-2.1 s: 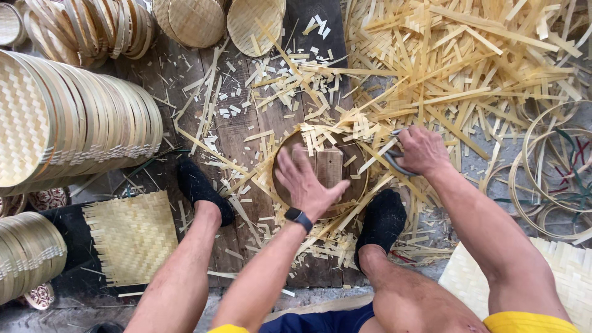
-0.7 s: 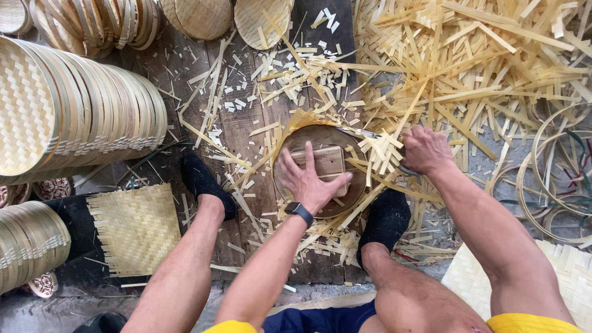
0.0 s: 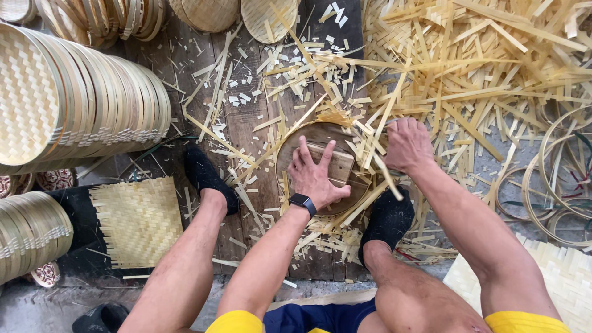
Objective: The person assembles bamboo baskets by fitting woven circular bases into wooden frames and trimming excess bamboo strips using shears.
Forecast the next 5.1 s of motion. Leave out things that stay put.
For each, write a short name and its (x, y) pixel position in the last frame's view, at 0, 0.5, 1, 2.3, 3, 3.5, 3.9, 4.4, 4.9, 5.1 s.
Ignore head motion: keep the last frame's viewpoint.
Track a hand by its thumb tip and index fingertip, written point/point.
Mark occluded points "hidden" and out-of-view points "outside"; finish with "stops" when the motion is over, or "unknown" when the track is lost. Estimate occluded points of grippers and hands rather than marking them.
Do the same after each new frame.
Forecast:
metal shears: (379, 143) (378, 141) (388, 139) (441, 120) (402, 142) (431, 133) stops
round wooden mold with block handle: (324, 168) (325, 170) (325, 170) (317, 161) (326, 162) (327, 171) (328, 170) (327, 171) (330, 149) (328, 149)
round woven bamboo basket: (324, 168) (325, 170) (325, 170) (316, 161) (326, 161) (327, 168) (328, 167) (326, 170) (328, 150) (326, 149)
left hand: (347, 191)/(333, 140) (339, 201)/(344, 151) (349, 199)/(322, 142) (345, 164)/(303, 133) (356, 174)/(300, 142) (335, 123)/(327, 118) (335, 120)/(328, 117) (284, 157)/(280, 152) (290, 173)/(297, 172) (307, 185)/(311, 186)
right hand: (392, 144)/(400, 136) (393, 149)/(407, 133) (399, 147)/(415, 129) (430, 140)/(448, 144) (407, 153)/(427, 159) (379, 160)/(383, 154) (372, 157)/(374, 159) (369, 172)/(371, 170) (369, 177)/(365, 178) (363, 177)/(360, 180)

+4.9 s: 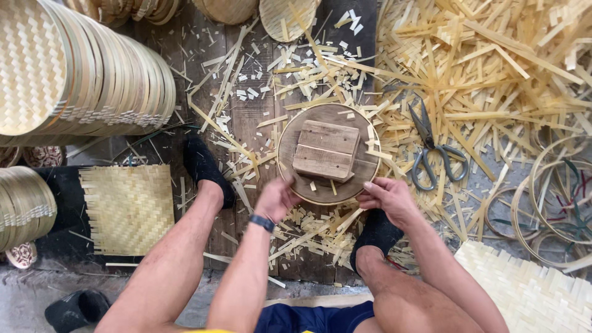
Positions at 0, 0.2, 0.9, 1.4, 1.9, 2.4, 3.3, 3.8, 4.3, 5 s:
round wooden mold with block handle: (328, 153) (326, 153) (343, 138) (353, 139) (356, 142) (371, 165) (290, 189) stops
round woven bamboo basket: (328, 154) (325, 152) (323, 125) (341, 119) (345, 118) (308, 145) (319, 154) (340, 116) outside outside
left hand: (289, 173)/(296, 173) (305, 186)/(308, 188) (316, 161)/(307, 143) (316, 157)/(316, 128) (324, 144)/(323, 123) (268, 120)/(279, 121) (298, 109)/(293, 105) (322, 173)/(327, 158) (57, 111)/(59, 100) (64, 124)/(64, 115)
right hand: (367, 182)/(363, 183) (360, 182)/(357, 185) (325, 177)/(374, 123) (342, 160)/(364, 128) (336, 171)/(378, 133) (380, 187)/(379, 156) (371, 197)/(371, 201) (375, 196)/(375, 195) (380, 190)/(382, 188) (382, 185)/(385, 184)

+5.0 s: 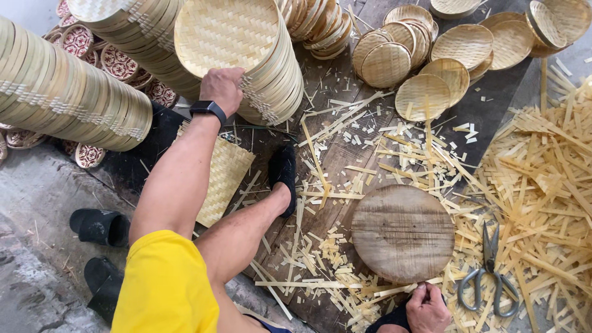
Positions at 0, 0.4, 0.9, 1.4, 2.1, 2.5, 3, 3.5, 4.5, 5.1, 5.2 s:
round woven bamboo basket: (228, 32) (227, 30) (423, 187) (394, 243) (381, 237) (382, 236) (391, 236) (302, 30) (229, 44) (247, 54) (247, 54)
square woven bamboo mat: (222, 176) (222, 176) (222, 176) (222, 176) (222, 176) (222, 176) (222, 176) (222, 176) (222, 176) (207, 179) (204, 178)
left hand: (235, 84)/(241, 79) (231, 67)/(240, 65) (365, 222)/(385, 214) (367, 215)/(362, 208) (362, 193)/(361, 188) (366, 194)/(363, 188) (360, 279)/(379, 271) (295, 88)/(298, 91) (244, 89)/(243, 75) (243, 213)/(219, 194) (233, 210)/(220, 196)
right hand: (422, 285)/(423, 285) (421, 288)/(424, 287) (438, 284)/(431, 271) (423, 281)/(418, 277) (412, 278)/(420, 284) (412, 278)/(419, 285) (426, 295)/(418, 301) (427, 287)/(428, 287) (434, 285)/(435, 289) (439, 291)/(436, 286) (437, 292)/(435, 284)

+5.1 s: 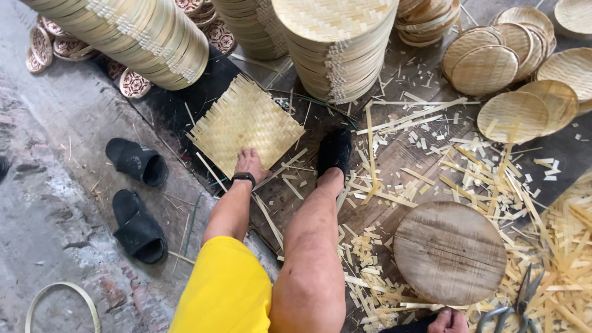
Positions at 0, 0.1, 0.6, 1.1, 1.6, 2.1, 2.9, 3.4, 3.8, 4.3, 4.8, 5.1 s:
square woven bamboo mat: (246, 128) (244, 126) (306, 89) (437, 245) (431, 235) (453, 229) (449, 243) stops
thin bamboo hoop: hidden hidden hidden hidden outside outside (578, 308) outside outside (451, 293) (457, 262) (482, 249)
left hand: (269, 172)/(250, 147) (261, 166)/(251, 149) (255, 122)/(248, 117) (394, 277)/(406, 272) (392, 206)/(388, 202) (415, 216)/(413, 195) (539, 257)/(545, 258) (536, 314)/outside (554, 292)/(491, 322) (498, 243)/(481, 262) (501, 214)/(477, 227) (502, 194)/(476, 208)
right hand: (448, 303)/(446, 297) (446, 302)/(446, 294) (442, 282)/(441, 286) (462, 296)/(459, 287) (460, 286)/(459, 285) (515, 331)/outside outside outside outside outside outside outside

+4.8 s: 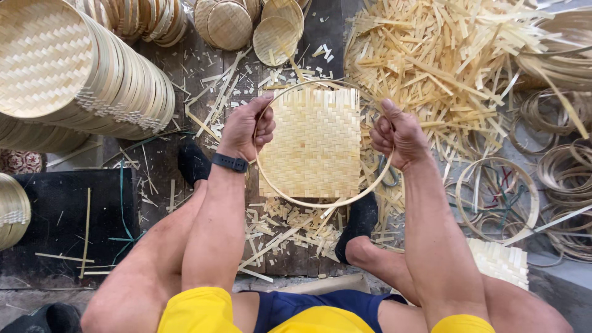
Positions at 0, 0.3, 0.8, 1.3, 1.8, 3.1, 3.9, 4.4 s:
square woven bamboo mat: (310, 142) (310, 142) (310, 142) (310, 142) (310, 142) (307, 127) stops
thin bamboo hoop: (324, 143) (327, 121) (305, 142) stops
left hand: (268, 94)/(265, 115) (262, 82)/(261, 104) (260, 140)/(257, 135) (259, 141)/(256, 137) (261, 144)/(257, 140) (304, 92)/(303, 92) stops
right hand: (387, 102)/(388, 128) (393, 102)/(384, 116) (348, 138)/(352, 131) (345, 141)/(349, 136) (346, 144)/(350, 139) (284, 183)/(286, 150) (279, 174)/(280, 154) (285, 162)/(284, 148)

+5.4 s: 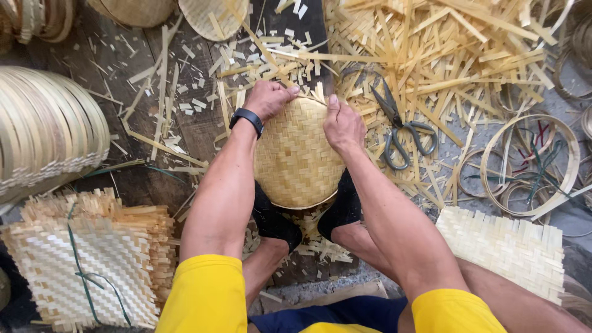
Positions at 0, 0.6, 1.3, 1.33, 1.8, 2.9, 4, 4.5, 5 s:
square woven bamboo mat: (298, 151) (297, 154) (299, 157) (299, 156) (302, 154) (306, 161) (298, 142) (306, 169) (296, 160)
thin bamboo hoop: (298, 152) (297, 156) (302, 157) (301, 156) (304, 152) (306, 161) (298, 142) (305, 162) (294, 158)
left hand: (297, 92)/(284, 107) (295, 93)/(287, 102) (251, 118)/(255, 129) (251, 118)/(255, 129) (236, 130)/(237, 132) (196, 156)/(209, 159) (240, 159)/(255, 158) (222, 150)/(226, 148) (298, 159)/(249, 132)
right hand: (333, 96)/(333, 110) (335, 90)/(337, 109) (250, 114)/(277, 108) (251, 114)/(277, 108) (245, 127)/(259, 120) (538, 207)/(546, 193) (338, 156)/(352, 151) (396, 133)/(366, 129) (380, 150)/(390, 140)

